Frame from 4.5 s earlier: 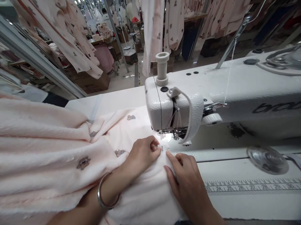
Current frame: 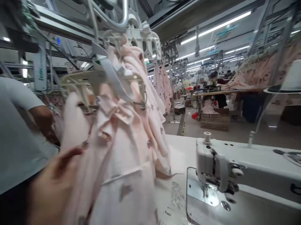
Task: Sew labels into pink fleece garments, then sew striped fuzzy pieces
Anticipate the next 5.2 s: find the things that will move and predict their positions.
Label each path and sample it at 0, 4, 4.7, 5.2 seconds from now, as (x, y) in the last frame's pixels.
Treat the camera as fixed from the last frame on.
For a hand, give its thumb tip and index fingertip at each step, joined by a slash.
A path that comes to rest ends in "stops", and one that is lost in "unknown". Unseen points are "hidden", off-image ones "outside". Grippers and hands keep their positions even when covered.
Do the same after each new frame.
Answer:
small white label: hidden hidden (208, 187) (213, 218)

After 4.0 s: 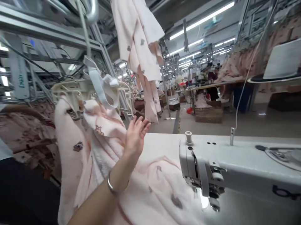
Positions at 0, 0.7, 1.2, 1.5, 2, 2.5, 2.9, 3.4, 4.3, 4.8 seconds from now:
pink fleece garment: (115, 172) (115, 172) (115, 172) (130, 176) (137, 176) (139, 175) (137, 176) (137, 177) (136, 174) (134, 176)
small white label: hidden (189, 197) outside (193, 198) (197, 207) (196, 203) (196, 204) (197, 206) (196, 199) (195, 195)
left hand: (142, 123)/(140, 119) (192, 201)/(191, 212) outside (192, 197)/(190, 200) (196, 202)/(192, 206) (193, 201)/(191, 203) (189, 200)/(190, 198) outside/(198, 212) (185, 221)/(195, 205) (185, 213)/(194, 205)

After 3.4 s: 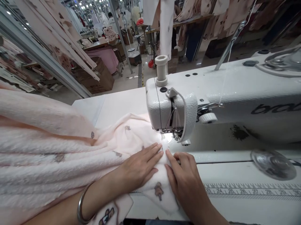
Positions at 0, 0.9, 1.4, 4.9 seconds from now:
pink fleece garment: (89, 159) (88, 152) (88, 154) hidden
small white label: (164, 149) (163, 143) (161, 140) hidden
left hand: (157, 168)/(165, 153) (155, 164)/(162, 149) (154, 159)/(161, 148) unknown
right hand: (168, 165)/(166, 150) (168, 157)/(165, 145) (166, 153)/(165, 142) unknown

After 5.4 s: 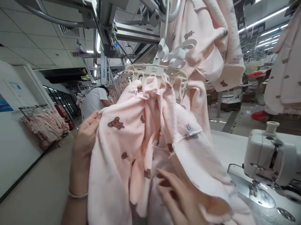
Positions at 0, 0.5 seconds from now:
right hand: (164, 185)/(158, 172) (195, 175)/(190, 173)

